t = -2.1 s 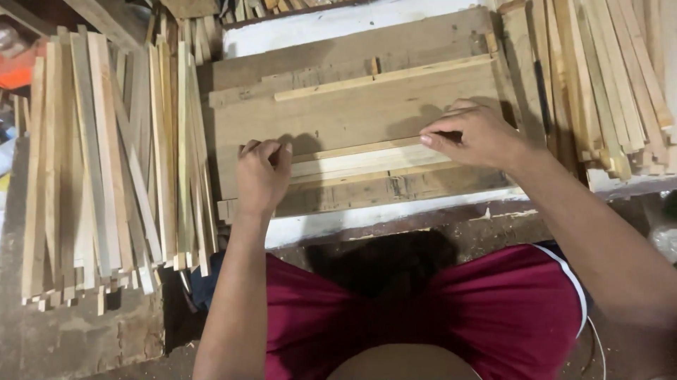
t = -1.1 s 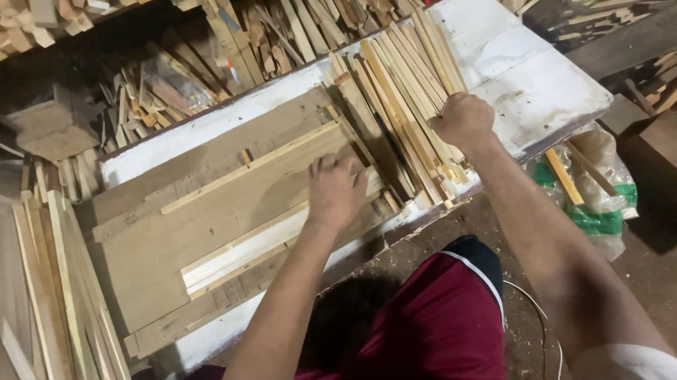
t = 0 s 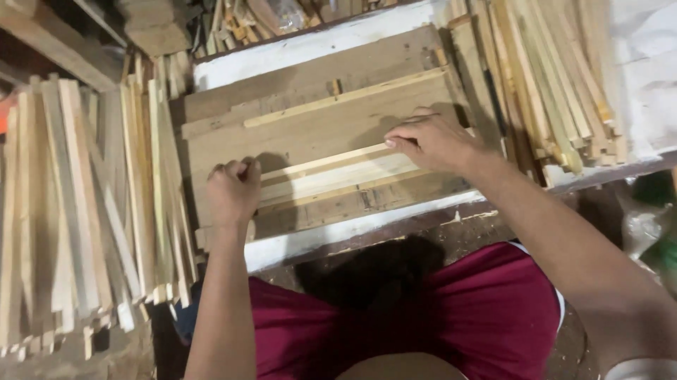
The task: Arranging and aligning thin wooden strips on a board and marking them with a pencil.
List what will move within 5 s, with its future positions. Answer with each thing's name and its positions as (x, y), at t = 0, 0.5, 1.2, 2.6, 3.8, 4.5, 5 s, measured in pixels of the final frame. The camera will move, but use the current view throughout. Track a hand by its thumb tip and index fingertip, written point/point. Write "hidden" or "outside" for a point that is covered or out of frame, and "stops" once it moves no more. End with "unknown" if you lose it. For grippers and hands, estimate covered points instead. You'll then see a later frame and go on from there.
pale wooden strip: hidden (552, 56) (439, 29) (351, 151) stops
yellow-orange wooden strip: hidden hidden hidden (530, 90) (347, 144) stops
pinkish wooden strip: hidden hidden hidden hidden hidden (517, 56) (328, 119)
left hand: (254, 166)/(254, 174) (353, 161)/(342, 168) (349, 106)/(331, 89) (395, 151)/(378, 150) (283, 160)/(267, 162) (411, 122)/(397, 108) (260, 118)/(253, 122)
right hand: (392, 142)/(395, 143) (529, 100)/(553, 94) (524, 92)/(521, 84) (532, 105)/(551, 101) (432, 111)/(431, 109) (552, 96)/(545, 93) (403, 114)/(403, 108)

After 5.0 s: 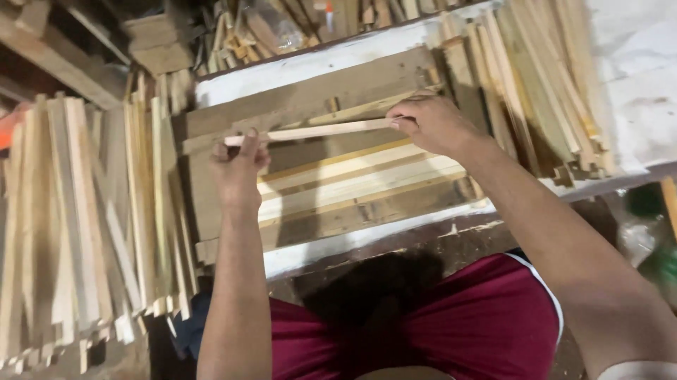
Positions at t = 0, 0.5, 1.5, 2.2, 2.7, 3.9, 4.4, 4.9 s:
pinkish wooden strip: (323, 131) (336, 151) (348, 147) stops
light wooden strip: hidden hidden (582, 59) (334, 137) (349, 144) stops
light wooden strip: hidden hidden hidden hidden hidden (333, 128) (344, 137) (346, 136)
left hand: (252, 133)/(246, 136) (256, 170)/(252, 169) (401, 156)/(384, 141) (239, 161)/(233, 154) (263, 165)/(258, 164) (254, 133)/(238, 133) (262, 154)/(259, 151) (289, 151)/(298, 147)
right hand: (393, 127)/(393, 121) (384, 140)/(384, 137) (569, 106)/(585, 104) (365, 131)/(366, 128) (395, 131)/(393, 126) (409, 123)/(409, 111) (398, 122)/(399, 118) (527, 107)/(525, 103)

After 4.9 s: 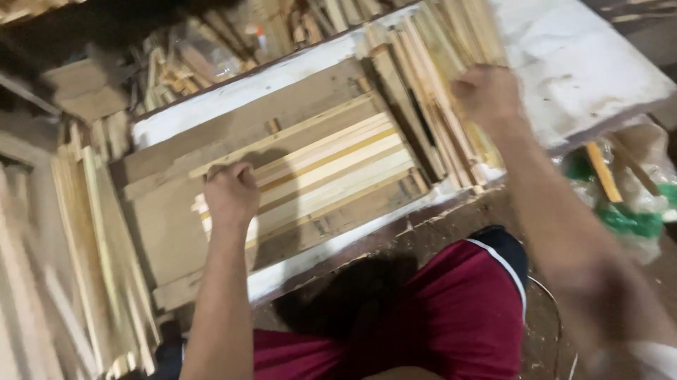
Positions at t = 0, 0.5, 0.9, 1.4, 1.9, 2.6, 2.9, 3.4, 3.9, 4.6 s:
cream wooden strip: hidden hidden (480, 45) (335, 49) (269, 143) (293, 140) stops
cream wooden strip: hidden hidden hidden hidden hidden hidden (507, 31) (478, 6) (276, 137) (292, 132)
left hand: (238, 175)/(246, 169) (195, 185)/(195, 176) (203, 166)/(201, 157) (208, 154)/(196, 145) (191, 173)/(188, 170) (223, 177)/(213, 174) (266, 154)/(256, 151) (257, 143)/(241, 133) (197, 174)/(190, 165) (277, 153)/(273, 145)
right hand: (456, 94)/(454, 91) (482, 70)/(497, 70) (485, 84)/(496, 80) (418, 90)/(412, 77) (328, 122)/(327, 109) (413, 75)/(404, 70) (510, 77)/(526, 80) (501, 53)/(507, 43) (324, 121)/(324, 115) (505, 58)/(512, 61)

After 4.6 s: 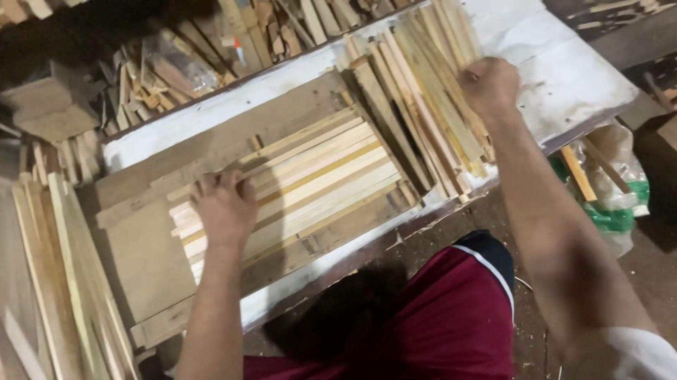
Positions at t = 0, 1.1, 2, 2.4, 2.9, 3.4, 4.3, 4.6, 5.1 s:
beige wooden strip: (463, 47) (249, 161) (252, 161) (257, 151) stops
black pencil: hidden hidden hidden (406, 137) (402, 97) (404, 103) (318, 250) (316, 251) (323, 257)
flat wooden straightedge: (388, 123) (388, 123) (388, 123) (388, 123) (388, 123) (370, 117) (252, 197) (256, 192) (263, 192)
left hand: (247, 183)/(242, 176) (165, 185)/(138, 172) (210, 195)/(191, 189) (170, 199)/(165, 192) (183, 207)/(174, 197) (245, 181)/(217, 165) (246, 177)/(234, 156) stops
right hand: (461, 81)/(468, 83) (334, 124)/(332, 121) (344, 130)/(338, 122) (400, 119)/(401, 116) (412, 116)/(416, 114) (392, 130)/(406, 134) (293, 265)/(313, 284) (299, 271)/(305, 279) (302, 273)/(302, 281)

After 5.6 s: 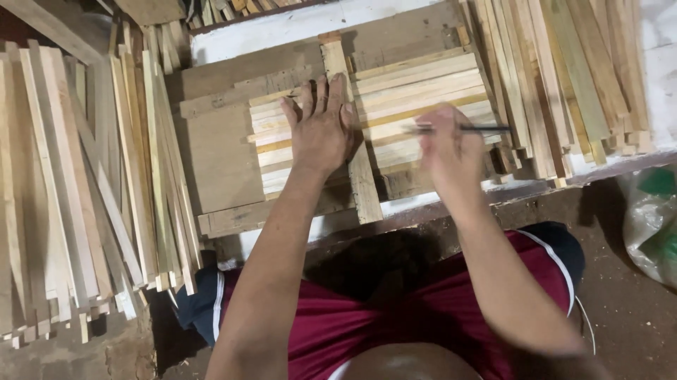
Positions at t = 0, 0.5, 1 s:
black pencil: (460, 130) (380, 84) (436, 175)
right hand: (439, 113)/(412, 120) (361, 78)/(355, 100) (406, 167)/(392, 169)

